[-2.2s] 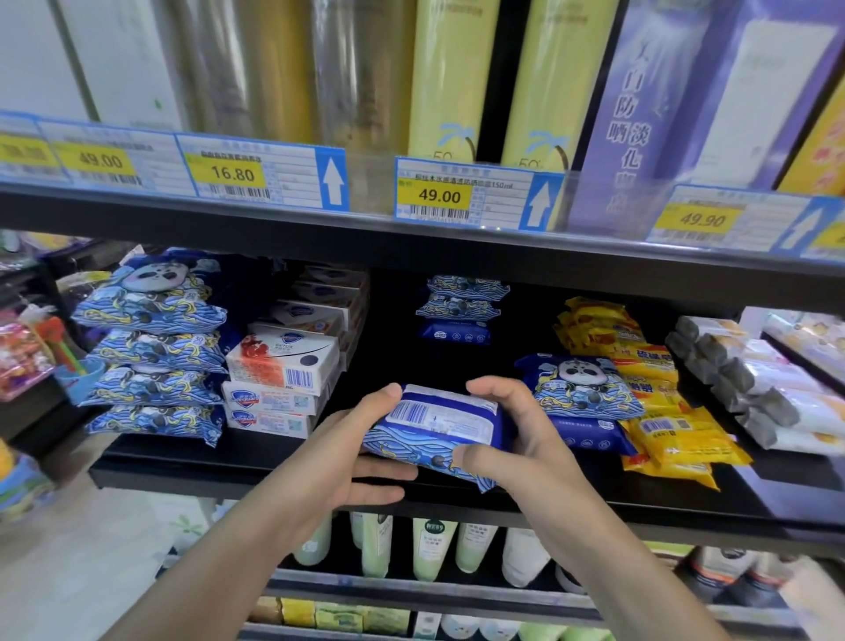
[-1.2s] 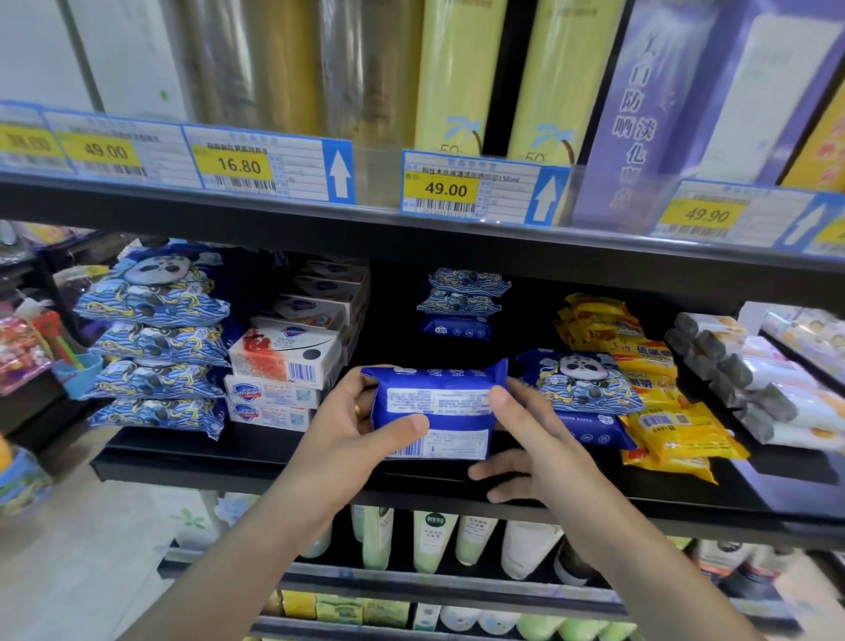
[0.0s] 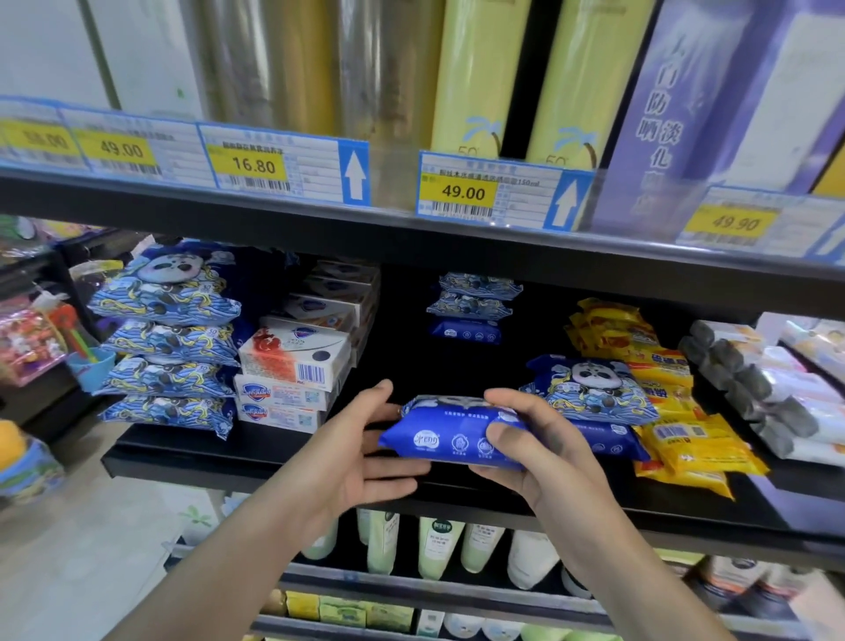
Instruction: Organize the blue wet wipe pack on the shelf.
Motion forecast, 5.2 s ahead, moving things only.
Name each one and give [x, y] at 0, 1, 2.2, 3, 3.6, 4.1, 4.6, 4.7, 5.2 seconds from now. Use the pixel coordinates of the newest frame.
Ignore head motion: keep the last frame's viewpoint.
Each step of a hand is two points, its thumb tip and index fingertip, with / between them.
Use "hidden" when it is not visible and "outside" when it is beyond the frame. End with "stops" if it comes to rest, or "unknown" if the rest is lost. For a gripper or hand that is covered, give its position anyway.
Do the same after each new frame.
blue panda wet wipe pack: [457, 432] [523, 388] [603, 364] stops
blue panda wet wipe pack: [479, 286] [479, 286] [479, 286] [469, 287] [440, 318] [438, 412] [441, 424] [443, 424] [445, 434]
left hand: [399, 387]/[412, 414] [460, 402]/[450, 381] [429, 446]/[429, 419] [429, 448]/[427, 420] [393, 441]/[414, 414] [435, 410]/[424, 395] [428, 438]/[415, 400] [431, 440]/[417, 397] [435, 461]/[430, 401]
right hand: [483, 429]/[486, 400] [531, 434]/[498, 341] [538, 322]/[538, 307] [478, 305]/[483, 303] [447, 360]/[445, 284] [450, 460]/[444, 368] [486, 431]/[509, 372] [508, 391]/[508, 376] [476, 391]/[463, 405]

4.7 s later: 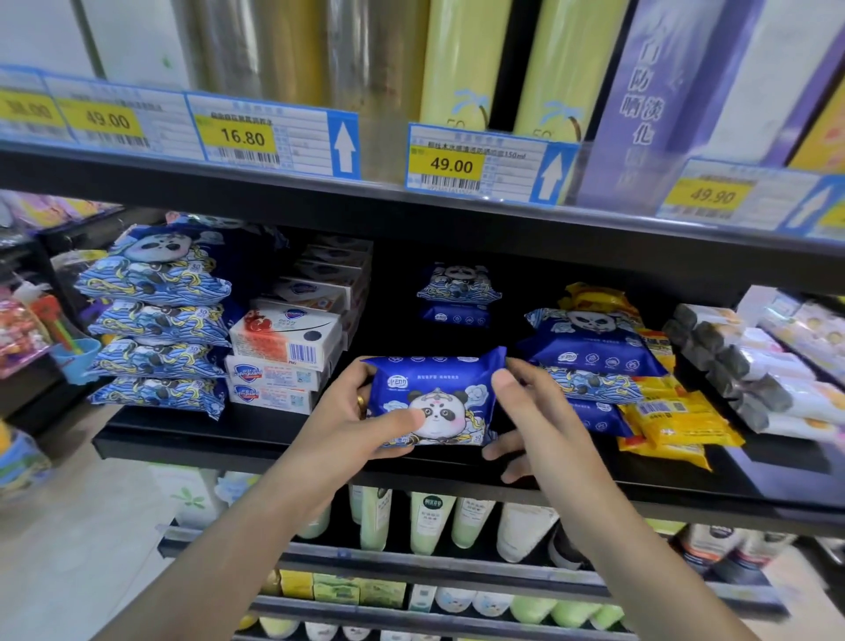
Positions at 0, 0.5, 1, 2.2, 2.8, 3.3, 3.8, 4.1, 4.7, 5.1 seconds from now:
blue panda wet wipe pack: [434, 400] [436, 410] [439, 413] [432, 405] [451, 415] [450, 417] [438, 424] [445, 443] [574, 457] [577, 455]
left hand: [422, 416]/[408, 375] [426, 436]/[421, 379] [398, 391]/[402, 369] [425, 408]/[414, 369] [433, 443]/[432, 383] [378, 457]/[399, 370] [417, 394]/[427, 411] [437, 432]/[435, 423] [447, 415]/[446, 394] [431, 420]/[430, 392]
right hand: [497, 365]/[497, 354] [466, 367]/[453, 383] [469, 398]/[461, 385] [506, 396]/[498, 356] [488, 359]/[451, 392] [481, 402]/[464, 391] [476, 440]/[468, 373] [463, 489]/[471, 376] [578, 495]/[563, 424] [567, 483]/[559, 417]

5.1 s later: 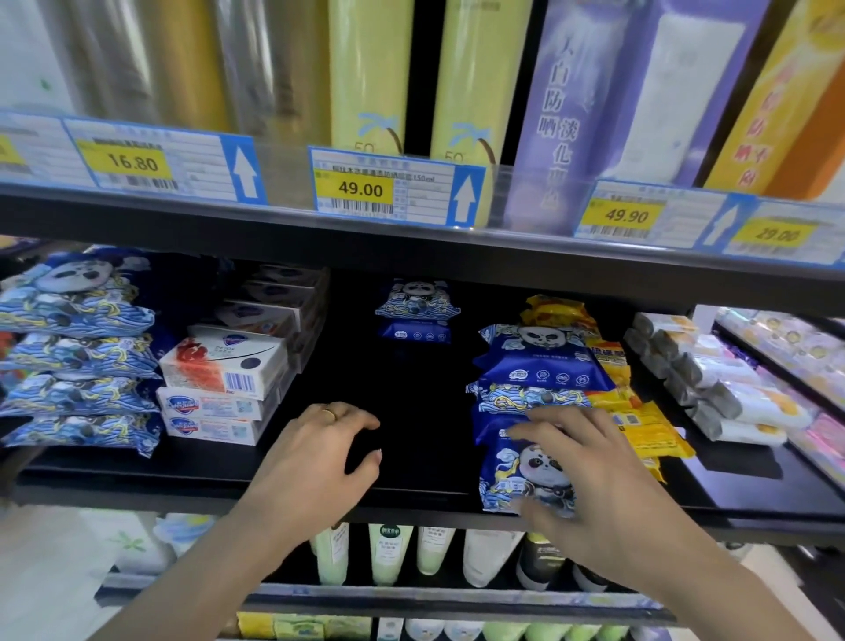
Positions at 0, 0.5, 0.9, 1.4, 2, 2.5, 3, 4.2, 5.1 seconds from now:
blue panda wet wipe pack: [417, 299] [417, 299] [407, 299] [387, 304] [371, 413] [376, 427] [371, 430] [365, 450] [371, 418]
left hand: [380, 445]/[381, 415] [379, 445]/[378, 418] [378, 446]/[378, 415] [376, 446]/[376, 418] [377, 405]/[366, 390] [371, 434]/[358, 391] [364, 451]/[354, 386] [354, 419]/[361, 424] [354, 428]/[342, 374]
right hand: [515, 507]/[507, 437] [412, 325]/[406, 296] [421, 327]/[420, 302] [406, 325]/[399, 299] [392, 458]/[377, 368] [434, 404]/[452, 365] [417, 376]/[387, 408] [413, 474]/[393, 410] [424, 391]/[409, 380]

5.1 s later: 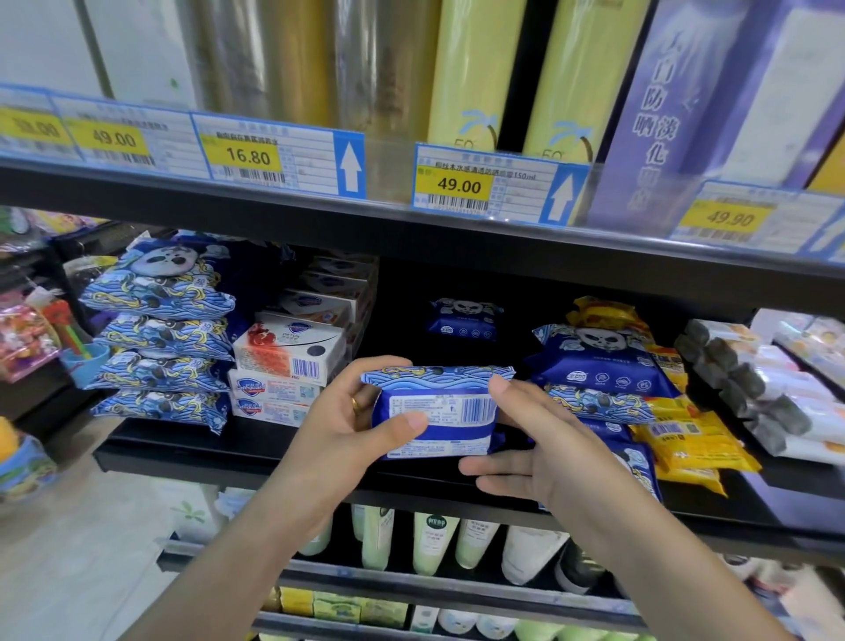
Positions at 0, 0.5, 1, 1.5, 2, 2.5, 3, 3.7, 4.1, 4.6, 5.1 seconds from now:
blue panda wet wipe pack: [437, 411] [442, 414] [440, 427] [442, 437] [516, 440] [613, 442] [608, 451] stops
blue panda wet wipe pack: [465, 319] [465, 319] [465, 319] [465, 319] [465, 319] [465, 319] [465, 319] [459, 317] [454, 332] [418, 347] [419, 425]
left hand: [424, 419]/[410, 366] [433, 442]/[419, 366] [390, 378]/[402, 385] [429, 433]/[428, 426] [483, 426]/[475, 411] [447, 430]/[457, 418] [438, 432]/[437, 409] [428, 433]/[430, 412] [430, 428]/[431, 404] [363, 376]/[389, 373] [411, 426]/[411, 403]
right hand: [502, 387]/[476, 376] [476, 377]/[462, 388] [476, 416]/[473, 392] [463, 463]/[476, 368] [525, 489]/[500, 397] [616, 483]/[586, 407] [543, 406]/[529, 362] [462, 343]/[459, 303] [445, 355]/[456, 323] [422, 392]/[411, 310] [399, 473]/[431, 352]

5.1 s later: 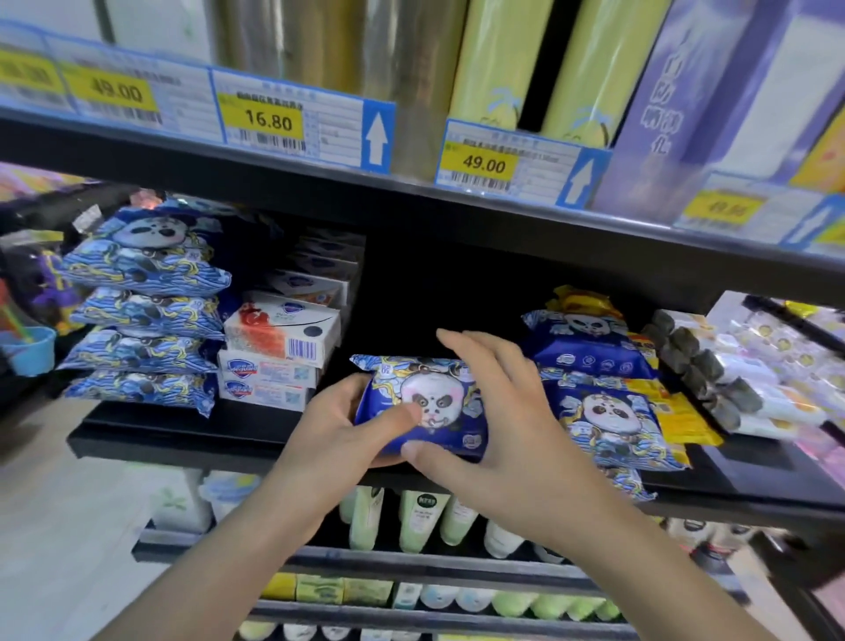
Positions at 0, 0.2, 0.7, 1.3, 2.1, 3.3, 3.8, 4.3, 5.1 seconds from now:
blue panda wet wipe pack: [425, 403] [417, 398] [428, 411] [435, 419] [427, 433] [432, 421] [426, 417] [427, 430] [575, 389]
left hand: [413, 405]/[412, 383] [405, 407]/[396, 376] [421, 430]/[412, 373] [416, 449]/[386, 366] [420, 419]/[424, 418] [424, 452]/[412, 376] [338, 440]/[357, 400] [413, 402]/[409, 410] [487, 389]/[474, 386]
right hand: [410, 449]/[438, 331] [461, 404]/[498, 318] [486, 357]/[442, 376] [468, 401]/[464, 392] [446, 464]/[484, 362] [472, 378]/[438, 397] [466, 410]/[463, 392] [455, 462]/[484, 351] [574, 433]/[558, 339]

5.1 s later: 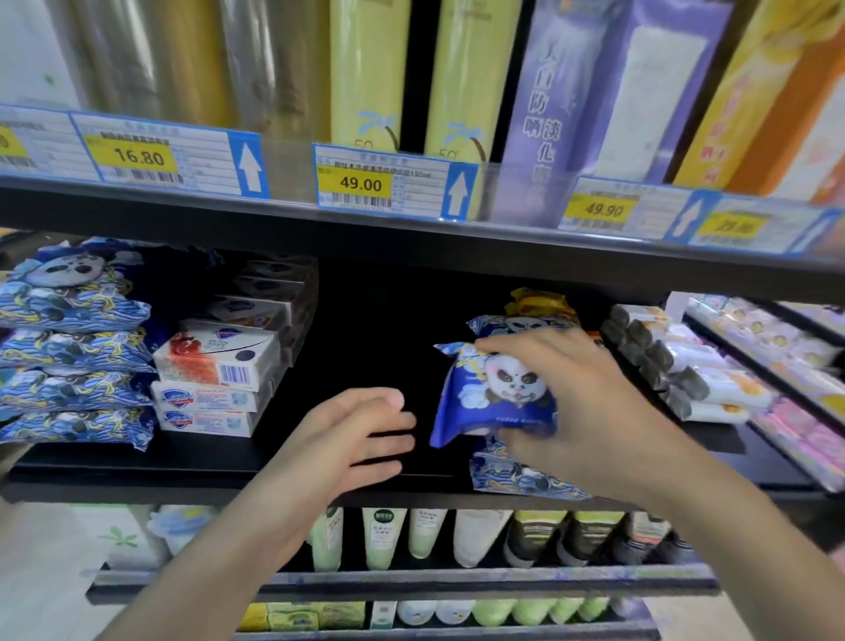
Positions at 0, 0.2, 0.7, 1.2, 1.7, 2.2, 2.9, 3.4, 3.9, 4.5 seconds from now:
blue panda wet wipe pack: [522, 330] [522, 330] [522, 330] [522, 330] [522, 330] [522, 330] [522, 330] [522, 330] [526, 342] [483, 289]
blue panda wet wipe pack: [528, 443] [528, 443] [571, 420] [569, 425] [414, 411] [396, 350] [392, 336] stops
blue panda wet wipe pack: [499, 393] [551, 382] [589, 335] [571, 325] [433, 291] [395, 298] [383, 305] [394, 306] stops
blue panda wet wipe pack: [505, 382] [505, 382] [505, 382] [505, 382] [505, 382] [505, 382] [505, 382] [505, 382] [524, 384] [473, 348]
left hand: [409, 400]/[407, 397] [408, 417]/[413, 402] [572, 473]/[549, 371] [556, 468]/[545, 390] [420, 460]/[394, 383] [394, 369]/[389, 322] [374, 343]/[388, 320] [407, 353]/[407, 322] [514, 398]/[476, 326] [465, 378]/[440, 323]
right hand: [501, 437]/[480, 345] [553, 424]/[530, 336] [593, 380]/[564, 301] [563, 362]/[555, 296] [441, 323]/[442, 310] [399, 316]/[392, 277] [392, 314]/[389, 300] [425, 293]/[418, 288] [534, 366]/[506, 317] [486, 304]/[495, 303]

